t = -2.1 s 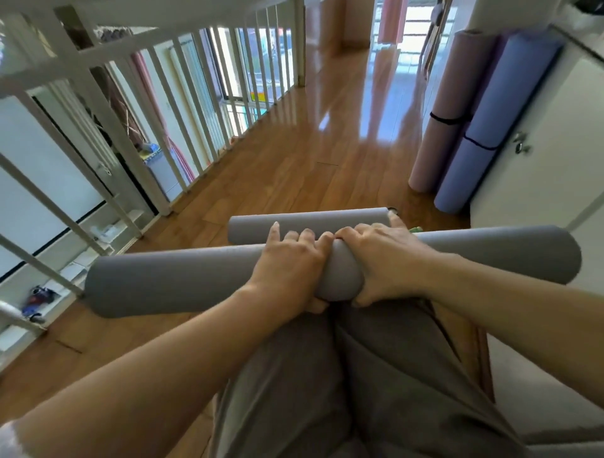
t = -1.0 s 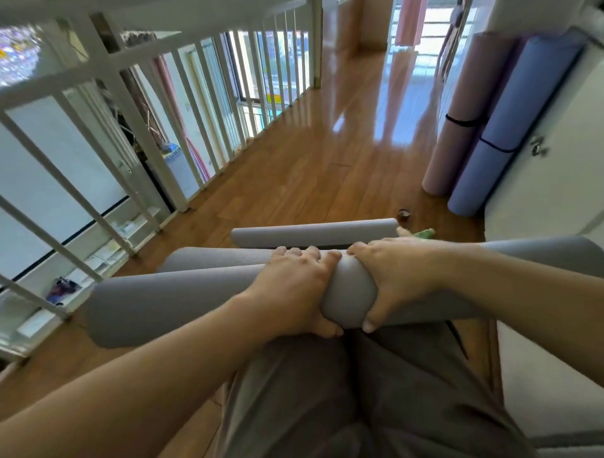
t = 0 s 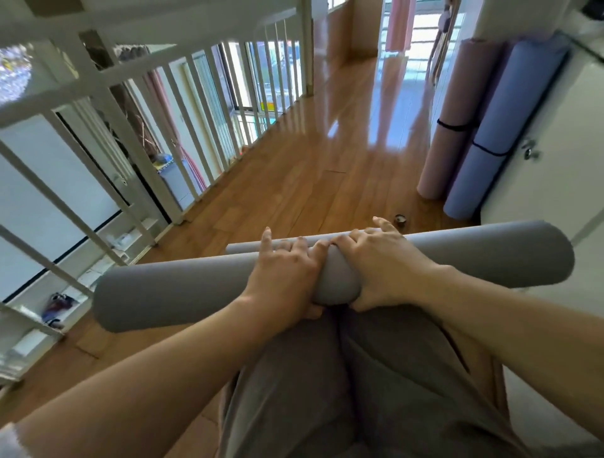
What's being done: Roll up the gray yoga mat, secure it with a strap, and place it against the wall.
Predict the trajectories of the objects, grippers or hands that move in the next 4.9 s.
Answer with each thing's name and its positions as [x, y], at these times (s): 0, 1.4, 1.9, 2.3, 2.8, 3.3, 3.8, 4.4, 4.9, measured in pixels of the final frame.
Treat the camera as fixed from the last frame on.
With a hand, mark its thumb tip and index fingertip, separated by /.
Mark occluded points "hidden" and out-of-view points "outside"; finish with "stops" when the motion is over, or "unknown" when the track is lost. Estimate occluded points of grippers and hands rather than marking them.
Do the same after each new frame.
gray yoga mat: [335, 274] [338, 288] [332, 275] [339, 292] [341, 332] [334, 304] [332, 280] [337, 284] [339, 317]
left hand: [322, 303]/[326, 230] [331, 330]/[325, 244] [324, 311]/[319, 234] [333, 329]/[324, 238] [346, 374]/[336, 290] [341, 332]/[330, 271] [333, 307]/[326, 243] [337, 322]/[330, 226] [334, 353]/[328, 275]
right hand: [345, 305]/[332, 244] [342, 330]/[321, 251] [335, 308]/[321, 237] [342, 329]/[326, 254] [358, 382]/[328, 276] [346, 349]/[322, 255] [338, 317]/[318, 236] [349, 325]/[322, 244] [367, 369]/[332, 261]

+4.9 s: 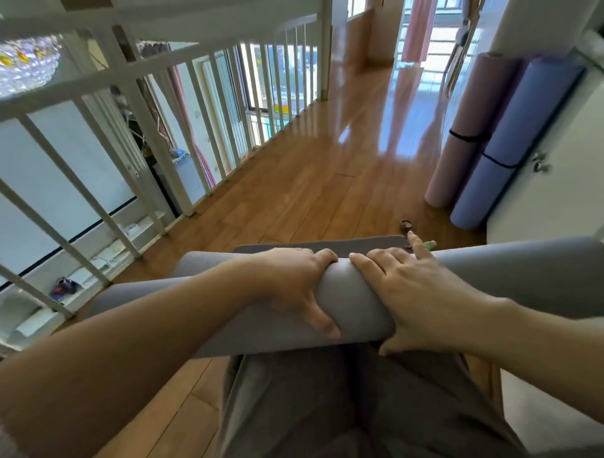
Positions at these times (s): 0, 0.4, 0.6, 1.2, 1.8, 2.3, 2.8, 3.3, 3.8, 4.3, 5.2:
gray yoga mat: [347, 300] [345, 282] [342, 275] [339, 259] [340, 308] [340, 294] [339, 274] [349, 292] [347, 295] [345, 275] [342, 311]
left hand: [341, 332]/[338, 263] [342, 316]/[336, 239] [339, 301]/[332, 233] [336, 285]/[331, 229] [333, 340]/[343, 267] [342, 318]/[334, 256] [342, 295]/[332, 246] [359, 332]/[340, 241] [345, 324]/[336, 250] [344, 294]/[338, 235] [331, 339]/[337, 268]
right hand: [371, 350]/[343, 248] [357, 325]/[337, 235] [348, 313]/[331, 235] [343, 293]/[330, 222] [357, 352]/[334, 272] [347, 337]/[330, 246] [341, 315]/[324, 234] [360, 333]/[335, 255] [368, 341]/[338, 253] [356, 318]/[334, 232] [359, 358]/[322, 255]

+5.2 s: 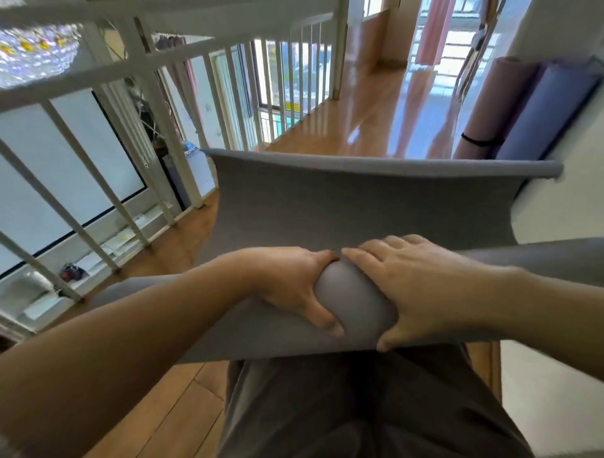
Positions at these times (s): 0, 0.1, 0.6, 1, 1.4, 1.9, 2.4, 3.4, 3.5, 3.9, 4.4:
gray yoga mat: [353, 300] [352, 298] [348, 275] [347, 262] [348, 255] [351, 269] [349, 251] [353, 259] [353, 258] [357, 257] [361, 280]
left hand: [342, 327]/[349, 260] [342, 317]/[347, 256] [347, 304]/[345, 228] [347, 291]/[339, 218] [342, 289]/[341, 210] [346, 298]/[348, 220] [343, 249]/[338, 216] [345, 285]/[345, 218] [347, 284]/[349, 217] [347, 276]/[350, 211] [340, 306]/[348, 231]
right hand: [368, 345]/[336, 246] [365, 355]/[334, 252] [355, 323]/[336, 232] [355, 304]/[339, 215] [355, 295]/[341, 218] [362, 307]/[334, 226] [351, 278]/[341, 215] [358, 290]/[349, 217] [352, 250]/[350, 209] [361, 196]/[360, 180] [374, 188]/[370, 201]

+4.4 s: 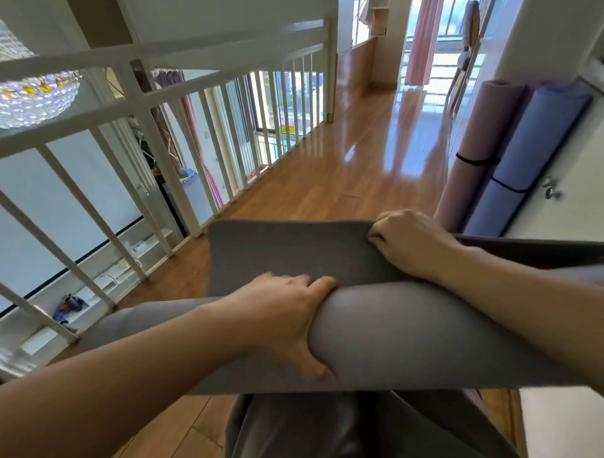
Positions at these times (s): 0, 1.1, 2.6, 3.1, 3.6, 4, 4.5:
gray yoga mat: [363, 330] [366, 295] [377, 164] [347, 203] [351, 213] [359, 220] [357, 232]
left hand: [341, 367]/[346, 279] [342, 278]/[334, 252] [333, 215]/[332, 151] [308, 196]/[322, 210] [319, 198]/[321, 231] [328, 204]/[328, 196] [308, 156]/[329, 194]
right hand: [371, 228]/[368, 239] [369, 306]/[365, 256] [419, 122]/[442, 128] [338, 199]/[374, 164] [372, 182]/[376, 180] [407, 174]/[397, 178] [411, 138]/[382, 160]

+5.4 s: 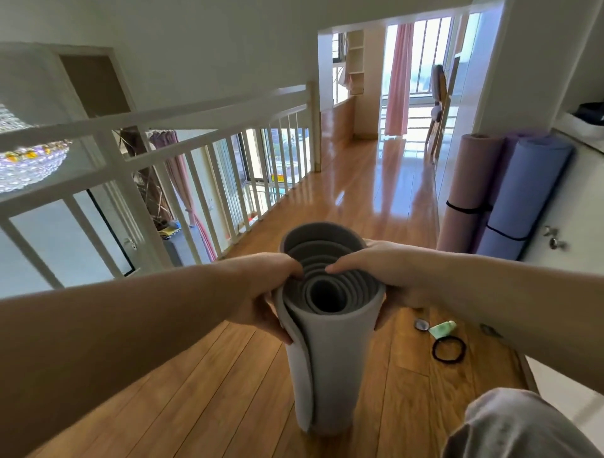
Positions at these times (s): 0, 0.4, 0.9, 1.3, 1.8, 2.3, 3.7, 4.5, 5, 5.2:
gray yoga mat: [330, 335] [329, 315] [331, 308] [327, 309] [327, 296] [321, 291] [318, 297] [317, 296] [322, 299] [320, 300]
left hand: [306, 288]/[308, 287] [317, 271]/[317, 271] [322, 255]/[317, 272] [313, 243]/[311, 258] [311, 226]/[312, 249] [301, 234]/[304, 247] [305, 221]/[293, 239] [305, 234]/[295, 244] [304, 234]/[297, 243] [302, 230]/[294, 243]
right hand: [325, 271]/[329, 260] [325, 255]/[335, 255] [327, 247]/[328, 264] [317, 225]/[315, 215] [299, 219]/[305, 233] [296, 220]/[297, 226] [321, 225]/[320, 226] [314, 234]/[325, 228] [307, 222]/[314, 215] [306, 219]/[310, 209]

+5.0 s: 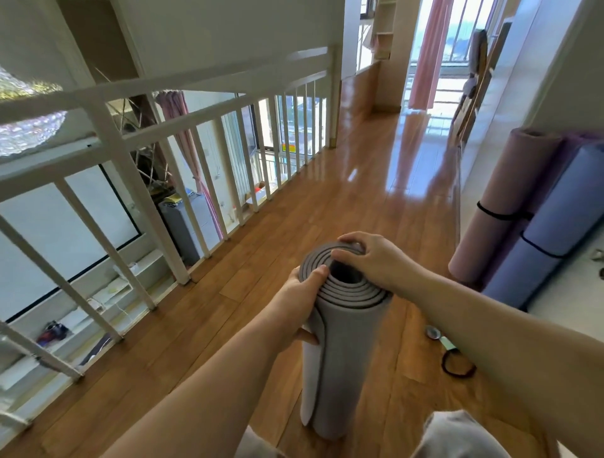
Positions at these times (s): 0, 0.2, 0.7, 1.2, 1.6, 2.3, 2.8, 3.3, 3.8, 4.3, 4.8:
gray yoga mat: [340, 345] [337, 347] [341, 366] [358, 260] [346, 273] [343, 296] [343, 297] [362, 349] outside outside outside
black elastic loop strap: [459, 364] [459, 364] [459, 364] [459, 364] [459, 364] [459, 364] [437, 393] [435, 344] outside outside outside
left hand: [324, 266]/[313, 268] [321, 261]/[309, 268] [339, 272]/[313, 279] [376, 262]/[348, 221] [361, 284]/[346, 254] [379, 364]/[384, 341] [378, 354]/[382, 330] [367, 336]/[386, 303] [394, 442]/[448, 413] outside [453, 447]/[458, 355]
right hand: [329, 250]/[335, 236] [328, 246]/[333, 231] [342, 331]/[339, 291] [360, 287]/[376, 258] [353, 302]/[362, 285] [431, 377]/[435, 362] [414, 370]/[416, 364] [420, 305]/[409, 309] outside/[400, 406] outside [488, 401]/[448, 343]

